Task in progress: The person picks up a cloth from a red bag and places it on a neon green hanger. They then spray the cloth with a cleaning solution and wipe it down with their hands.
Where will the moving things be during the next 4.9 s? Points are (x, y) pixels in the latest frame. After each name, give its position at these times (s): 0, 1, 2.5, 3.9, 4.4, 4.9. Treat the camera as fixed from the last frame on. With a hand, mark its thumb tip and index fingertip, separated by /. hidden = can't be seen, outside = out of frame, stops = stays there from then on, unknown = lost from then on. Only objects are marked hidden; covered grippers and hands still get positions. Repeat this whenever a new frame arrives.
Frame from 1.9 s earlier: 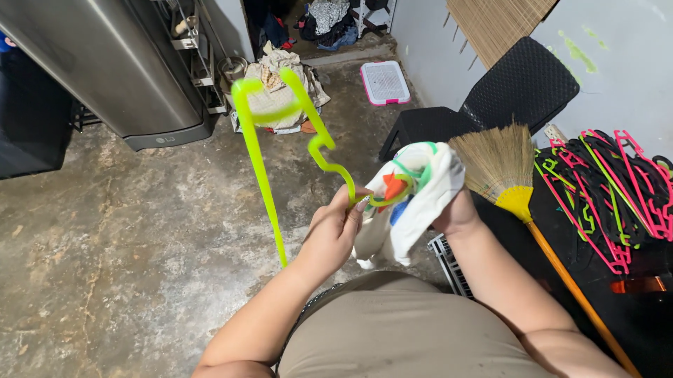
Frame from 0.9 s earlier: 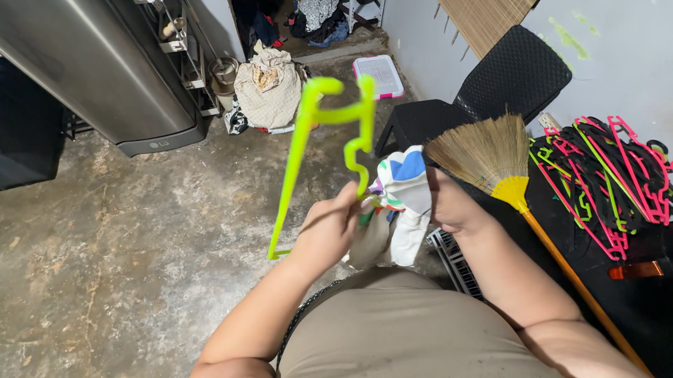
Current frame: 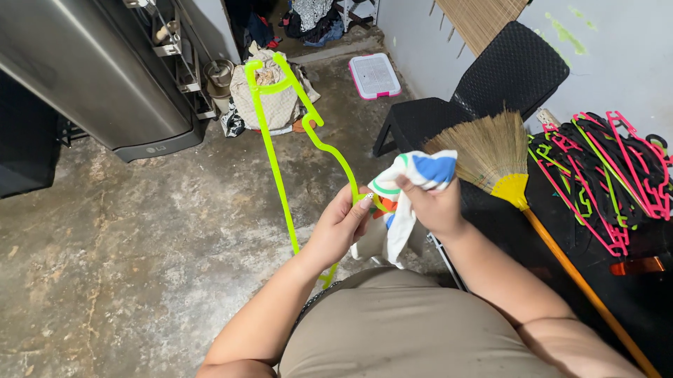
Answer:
neon green hanger: (321, 194) (327, 180) (317, 176) (344, 214) (343, 188) (333, 218)
white cloth with colorful shapes: (402, 197) (408, 176) (413, 184) (397, 168) (392, 172) (391, 188)
left hand: (370, 199)/(376, 200) (378, 186)/(385, 176) (371, 182)/(377, 171) (333, 199)/(347, 179) (352, 272)/(367, 256) (351, 153)/(338, 162)
right hand: (400, 176)/(403, 169) (405, 167)/(402, 155) (472, 129)/(421, 132) (384, 140)/(388, 131) (411, 120)/(414, 115) (407, 152)/(405, 144)

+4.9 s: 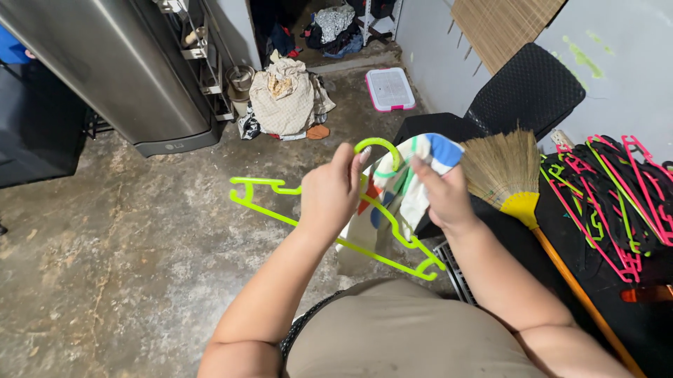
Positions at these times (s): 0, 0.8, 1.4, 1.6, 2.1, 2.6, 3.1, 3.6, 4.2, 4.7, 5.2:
neon green hanger: (342, 215) (348, 207) (327, 205) (328, 208) (325, 210) (361, 237) (331, 205) (326, 212) (335, 220) (341, 204) (341, 219)
white cloth with colorful shapes: (400, 191) (404, 214) (425, 186) (432, 194) (422, 198) (432, 200) (426, 210) (428, 201) (429, 191) (416, 211) (422, 214)
left hand: (363, 155)/(350, 163) (376, 145)/(362, 162) (375, 149)/(359, 164) (379, 151)/(362, 169) (389, 155)/(371, 174) (408, 193)/(411, 152) (406, 177)/(418, 143) (393, 170)/(408, 123) (400, 185)/(412, 136) (410, 175)/(394, 166) (407, 196)/(401, 182)
right hand: (417, 157)/(416, 150) (392, 196)/(394, 194) (511, 139)/(446, 136) (473, 172)/(450, 146) (471, 169)/(434, 156) (428, 177)/(447, 169) (434, 190)/(435, 170) (487, 171)/(450, 152) (422, 171)/(438, 159) (449, 181)/(449, 157) (430, 199)/(430, 178)

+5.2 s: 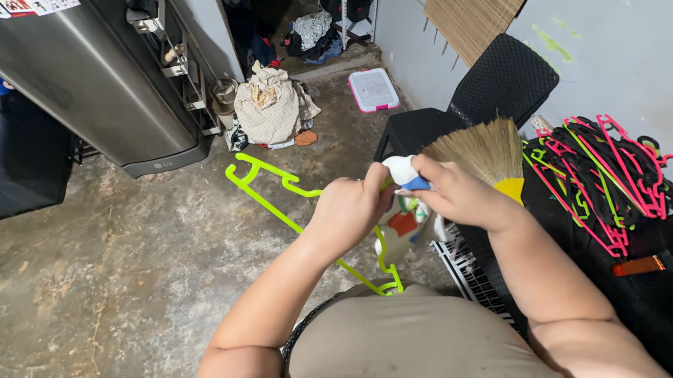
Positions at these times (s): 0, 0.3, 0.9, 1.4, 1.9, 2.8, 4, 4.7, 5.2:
neon green hanger: (326, 220) (327, 220) (337, 227) (347, 236) (348, 227) (346, 230) (350, 212) (335, 204) (352, 218)
white cloth with colorful shapes: (405, 208) (402, 212) (407, 192) (399, 204) (405, 208) (403, 204) (410, 182) (416, 197) (406, 213)
left hand: (388, 192)/(380, 179) (391, 188)/(385, 178) (372, 173)/(365, 165) (389, 185)/(378, 167) (384, 173)/(378, 166) (378, 171)/(371, 164) (390, 158)/(384, 146) (396, 171)/(392, 160) (401, 174)/(396, 163)
right hand: (412, 193)/(410, 173) (410, 180)/(418, 163) (426, 171)/(420, 145) (403, 177)/(418, 158) (415, 181)/(423, 168) (402, 183)/(416, 155) (413, 169)/(421, 145) (415, 182)/(418, 180) (426, 199)/(412, 183)

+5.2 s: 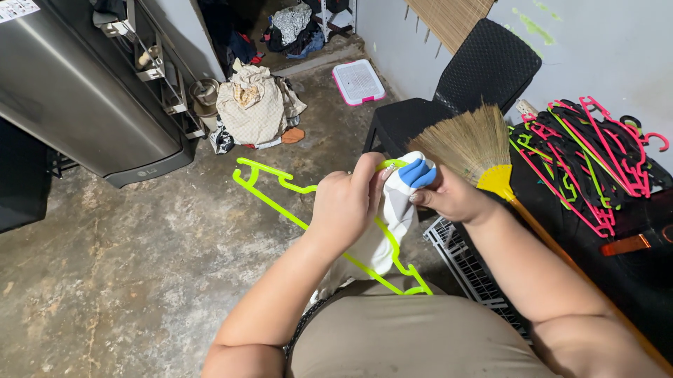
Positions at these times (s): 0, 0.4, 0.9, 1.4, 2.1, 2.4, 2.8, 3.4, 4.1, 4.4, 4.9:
neon green hanger: (339, 223) (343, 234) (330, 217) (359, 217) (356, 210) (358, 225) (350, 214) (340, 215) (313, 216) (347, 239) (307, 234)
white cloth with colorful shapes: (394, 212) (396, 206) (370, 175) (389, 182) (399, 195) (410, 171) (387, 192) (381, 184) (384, 196) (403, 196) (373, 188)
left hand: (386, 175)/(379, 163) (373, 174)/(366, 165) (354, 144)/(342, 137) (363, 129)/(360, 126) (369, 137)/(367, 128) (384, 161)/(379, 149) (374, 154)/(368, 142) (369, 154)/(362, 149) (338, 156)/(331, 151) (382, 178)/(366, 162) (346, 142)/(348, 152)
right hand: (414, 197)/(399, 180) (402, 183)/(396, 178) (374, 151)/(389, 150) (394, 137)/(387, 146) (401, 150)/(390, 142) (421, 121)/(410, 120) (387, 163)/(404, 130) (390, 165)/(396, 166) (426, 147)/(421, 154) (427, 141)/(405, 144) (411, 213)/(406, 201)

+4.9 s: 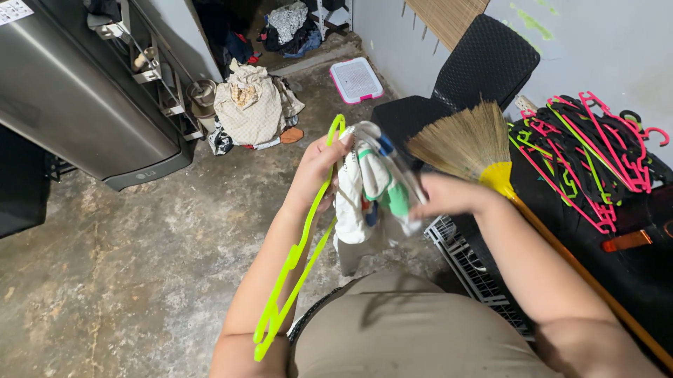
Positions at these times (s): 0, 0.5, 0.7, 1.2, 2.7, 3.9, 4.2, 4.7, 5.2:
neon green hanger: (307, 236) (276, 209) (280, 215) (282, 214) (354, 173) (361, 170) (451, 246) stops
white cloth with colorful shapes: (373, 189) (492, 230) (493, 214) (458, 169) (433, 179) (431, 170) (426, 151) (409, 160) (410, 166)
left hand: (345, 143)/(347, 153) (317, 131)/(339, 125) (330, 124)/(352, 126) (353, 128)/(360, 144) (383, 157)/(403, 180) (402, 176)/(407, 140) (428, 198)/(418, 147) (444, 214)/(426, 151) (444, 217)/(424, 156)
right hand: (411, 213)/(407, 201) (609, 165)/(502, 188) (602, 138)/(520, 160) (591, 168)/(516, 101) (421, 132)/(417, 118) (435, 145)/(434, 112) (429, 138)/(426, 125) (452, 158)/(452, 136) (435, 169)/(444, 144)

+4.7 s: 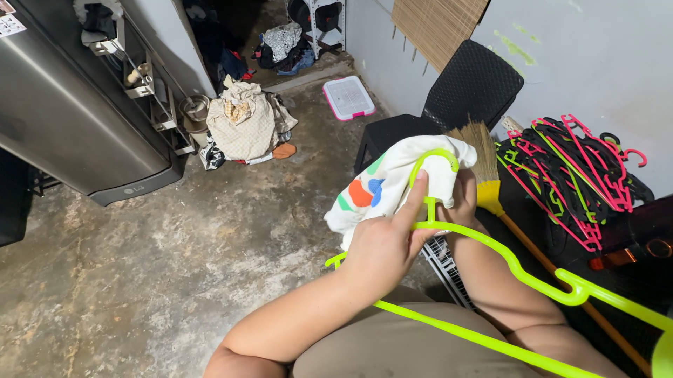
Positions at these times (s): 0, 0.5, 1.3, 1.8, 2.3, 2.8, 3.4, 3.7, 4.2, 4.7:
neon green hanger: (442, 273) (440, 273) (433, 271) (213, 188) (285, 160) (250, 84) (219, 11) outside outside outside
white cloth with colorful shapes: (400, 181) (401, 187) (390, 188) (380, 196) (247, 239) (259, 147) (225, 55) (216, 11) outside outside
left hand: (435, 236)/(416, 174) (435, 239)/(414, 178) (426, 236)/(409, 178) (253, 160)/(268, 142) (298, 146)/(316, 148) (270, 76)/(289, 73) (249, 16)/(251, 14) outside outside outside
right hand: (442, 179)/(441, 157) (425, 189)/(433, 165) (434, 180)/(427, 161) (394, 157)/(372, 159) (220, 230)/(206, 237) (402, 76)/(393, 78) (325, 13)/(319, 16) outside outside outside

